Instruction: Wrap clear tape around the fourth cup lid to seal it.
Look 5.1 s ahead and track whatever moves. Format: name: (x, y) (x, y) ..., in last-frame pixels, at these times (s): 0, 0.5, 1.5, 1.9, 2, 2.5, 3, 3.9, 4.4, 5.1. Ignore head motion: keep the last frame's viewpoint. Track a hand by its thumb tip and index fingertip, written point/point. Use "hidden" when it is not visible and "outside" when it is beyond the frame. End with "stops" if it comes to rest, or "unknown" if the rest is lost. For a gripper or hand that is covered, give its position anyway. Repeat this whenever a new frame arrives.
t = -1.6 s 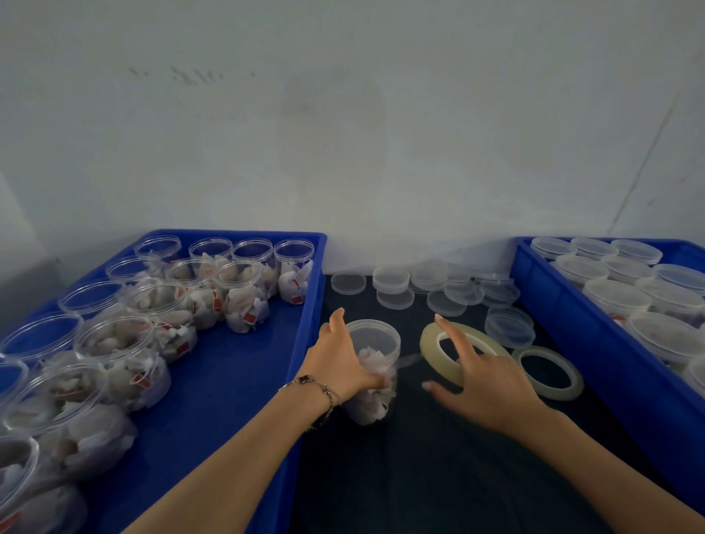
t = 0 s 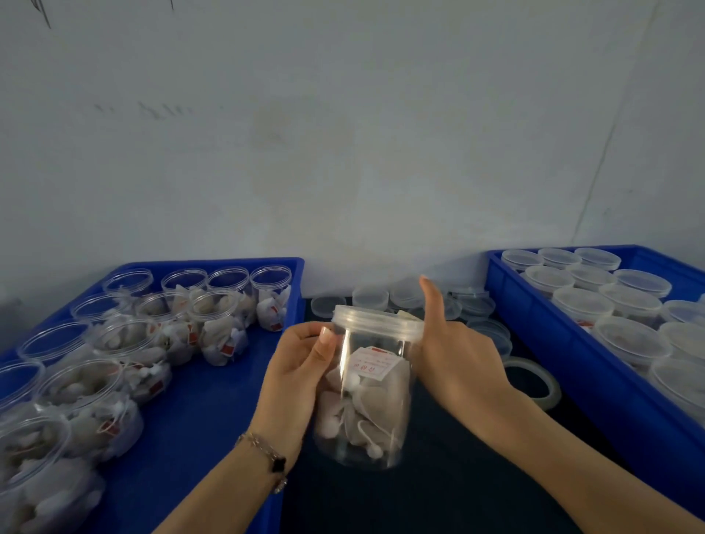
clear plastic cup of tea bags: (367, 388) (343, 378) (352, 373) (344, 384) (353, 403) (394, 387) (332, 366) (332, 350) (324, 357) (355, 370)
yellowish roll of clear tape: hidden (412, 340) (432, 315) (414, 324) (415, 321) (419, 307) (432, 322) (481, 306) (472, 313) (421, 300)
left hand: (338, 323)/(348, 321) (386, 373)/(343, 334) (400, 367)/(364, 367) (316, 351)/(341, 371) (362, 368)/(372, 374) (375, 372)/(356, 320) (370, 368)/(318, 322) (372, 365)/(293, 305) (369, 350)/(287, 305) (368, 367)/(347, 331)
right hand: (415, 334)/(427, 265) (387, 381)/(389, 276) (405, 331)/(416, 287) (380, 321)/(383, 280) (374, 331)/(374, 279) (407, 311)/(422, 253) (416, 319)/(429, 245) (454, 369)/(455, 245) (436, 360)/(452, 265) (408, 294)/(413, 228)

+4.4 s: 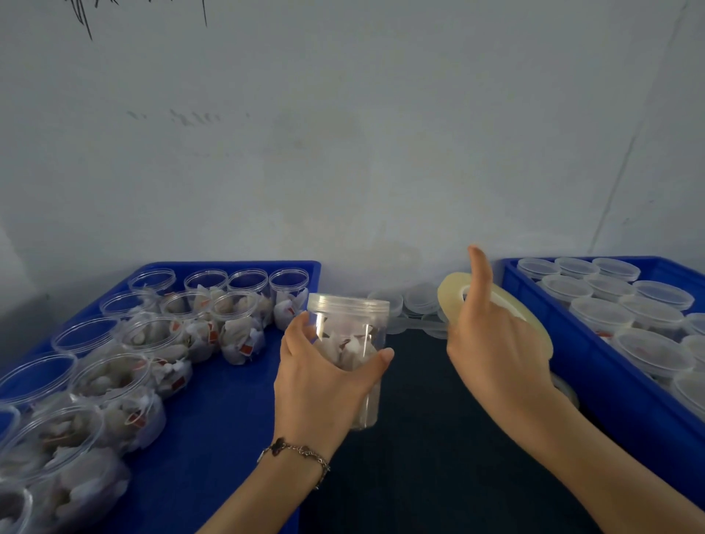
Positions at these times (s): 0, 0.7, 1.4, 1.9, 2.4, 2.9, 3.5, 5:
clear plastic cup of tea bags: (347, 358) (380, 370) (382, 372) (385, 380) (380, 385) (373, 414) (388, 434) (370, 439)
yellowish roll of clear tape: (493, 319) (441, 305) (450, 311) (444, 332) (438, 351) (432, 368) (445, 342) (422, 382)
left hand: (392, 352)/(311, 307) (396, 368)/(371, 333) (369, 367)/(397, 342) (424, 418)/(401, 393) (398, 344)/(378, 318) (384, 366)/(362, 330) (389, 373)/(379, 345) (403, 422)/(382, 377)
right hand: (457, 365)/(474, 272) (429, 298)/(437, 235) (472, 302)/(461, 240) (448, 315)/(417, 277) (453, 323)/(406, 305) (410, 409)/(401, 306) (446, 355)/(412, 309) (400, 411)/(417, 425)

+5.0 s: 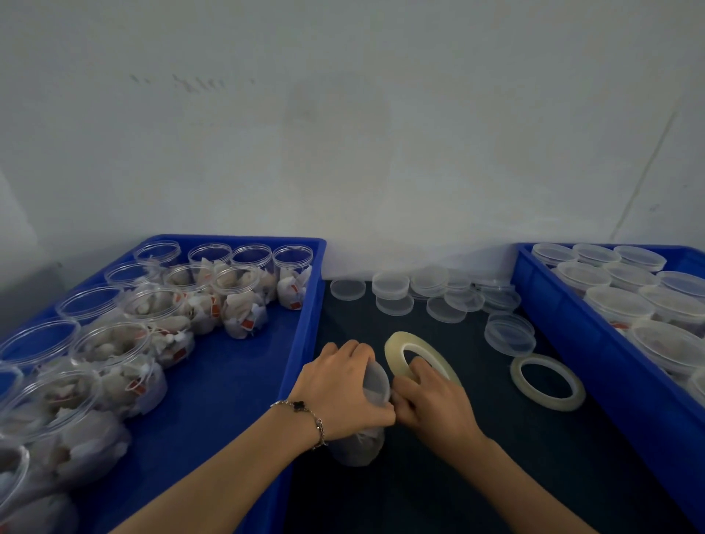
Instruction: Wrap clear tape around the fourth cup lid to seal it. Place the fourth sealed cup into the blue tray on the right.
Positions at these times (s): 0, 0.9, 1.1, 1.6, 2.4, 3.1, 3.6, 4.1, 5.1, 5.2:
clear plastic cup of tea bags: (363, 418) (385, 428) (368, 415) (368, 418) (555, 331) outside (696, 259) (676, 259) stops
yellowish roll of clear tape: (422, 364) (442, 348) (438, 376) (426, 379) stops
left hand: (398, 404)/(379, 358) (414, 411)/(402, 357) (399, 403)/(385, 350) (403, 414)/(386, 353) (586, 331)/(513, 260) outside/(698, 176) (690, 260)/(677, 245) (596, 255)/(581, 260) (231, 320)/(232, 319) (232, 329)/(225, 326)
right hand: (396, 393)/(412, 407) (409, 352)/(407, 353) (392, 375)/(398, 327) (400, 393)/(378, 375) (525, 338)/(546, 275) outside (689, 254)/outside (675, 256)/(683, 263) (262, 309)/(260, 309) (247, 307)/(251, 304)

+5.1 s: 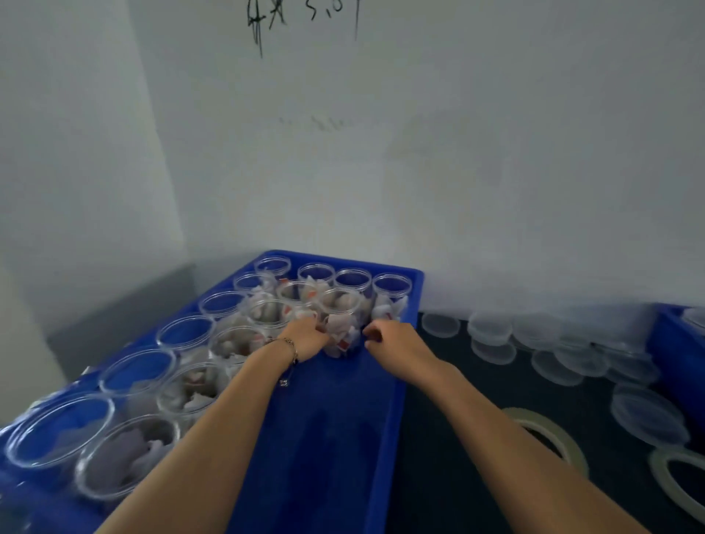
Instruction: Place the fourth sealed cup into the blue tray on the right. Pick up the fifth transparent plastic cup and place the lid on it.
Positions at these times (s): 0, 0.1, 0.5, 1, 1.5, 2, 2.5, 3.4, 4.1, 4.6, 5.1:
clear plastic cup of tea bags: (340, 322) (339, 320) (341, 321) (367, 292) (510, 420) (512, 490) (511, 491) (511, 496) (508, 490) (503, 493) (498, 502)
round translucent plastic lid: (650, 420) (650, 420) (650, 420) (650, 420) (650, 420) (650, 420) (647, 419) (522, 448) (539, 445) (546, 438) (551, 462)
left hand: (336, 341)/(335, 340) (335, 350)/(326, 344) (339, 344)/(339, 333) (376, 297)/(341, 275) (550, 453)/(514, 392) outside/(489, 443) outside/(494, 441) (531, 526)/(504, 436) (548, 509)/(520, 432) (547, 483)/(528, 438) (555, 518)/(526, 435)
right hand: (366, 336)/(363, 335) (351, 331)/(353, 327) (343, 315)/(351, 304) (382, 299)/(378, 296) (537, 437)/(527, 406) (617, 465)/(599, 436) (642, 462)/(637, 460) (520, 430)/(512, 407) (531, 470)/(499, 410) (534, 449)/(501, 402) (549, 495)/(497, 393)

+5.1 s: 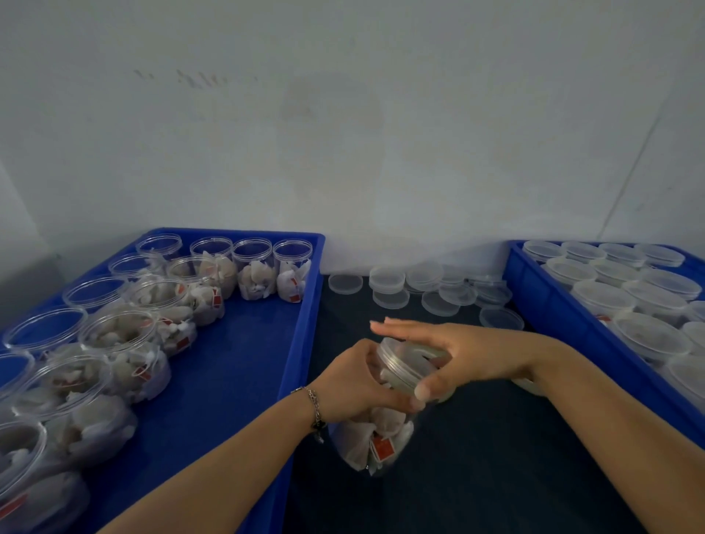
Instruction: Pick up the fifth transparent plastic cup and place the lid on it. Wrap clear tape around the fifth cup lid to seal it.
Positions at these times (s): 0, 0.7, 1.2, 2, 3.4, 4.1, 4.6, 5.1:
yellowish roll of clear tape: hidden hidden hidden (421, 371) hidden (496, 388) (478, 369) (470, 367)
clear plastic cup of tea bags: (382, 412) (381, 414) (375, 416) (368, 384) stops
round translucent plastic lid: (412, 367) (388, 361) (384, 358) (369, 353) stops
left hand: (418, 408)/(403, 355) (416, 401)/(408, 360) (415, 404)/(399, 348) (394, 395)/(353, 332) (400, 360)/(388, 374) (384, 378)/(368, 383) (373, 378)/(354, 382) (368, 375)/(342, 369)
right hand: (405, 389)/(369, 322) (368, 358)/(349, 329) (369, 346)/(357, 319) (412, 402)/(412, 372) (415, 418)/(437, 346) (442, 398)/(459, 330) (422, 379)/(449, 315) (418, 373)/(451, 319)

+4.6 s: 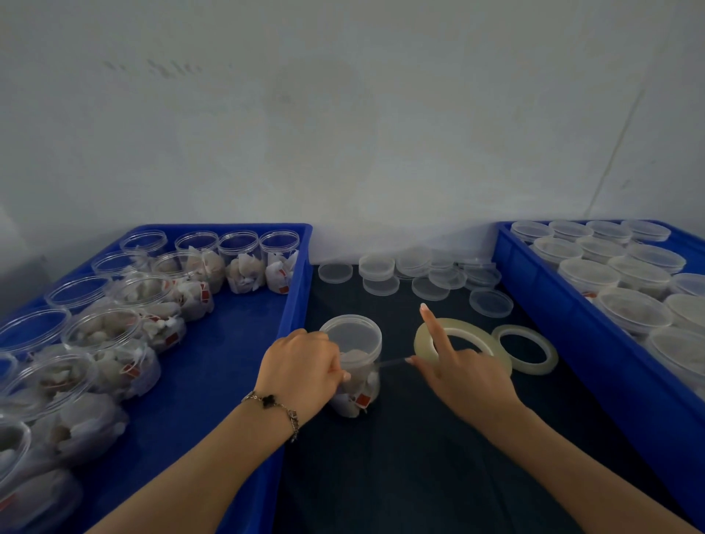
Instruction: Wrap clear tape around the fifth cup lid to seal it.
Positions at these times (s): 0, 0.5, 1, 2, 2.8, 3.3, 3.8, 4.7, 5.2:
yellowish roll of clear tape: (463, 350) (455, 348) (447, 347) hidden hidden (421, 310) (426, 298) (417, 294) (410, 292)
clear plastic cup of tea bags: (352, 368) (352, 368) (352, 362) (373, 381) (356, 343) (339, 345) (354, 354) (370, 343) (344, 344)
round translucent plastic lid: (350, 339) (350, 339) (349, 334) (380, 314) (359, 297) (338, 284) (357, 282) (377, 281) (341, 282)
left hand: (359, 363)/(341, 369) (354, 360)/(329, 357) (375, 389)/(330, 287) (375, 355)/(353, 291) (399, 365)/(352, 290) (365, 323)/(357, 304) (365, 331)/(369, 306) (357, 313)/(354, 297) (367, 319)/(334, 298)
right hand: (408, 362)/(433, 298) (405, 357)/(434, 302) (410, 369)/(398, 332) (406, 328)/(405, 254) (383, 341)/(404, 252) (406, 329)/(414, 249) (421, 304)/(410, 245) (421, 300)/(425, 230) (380, 331)/(397, 232)

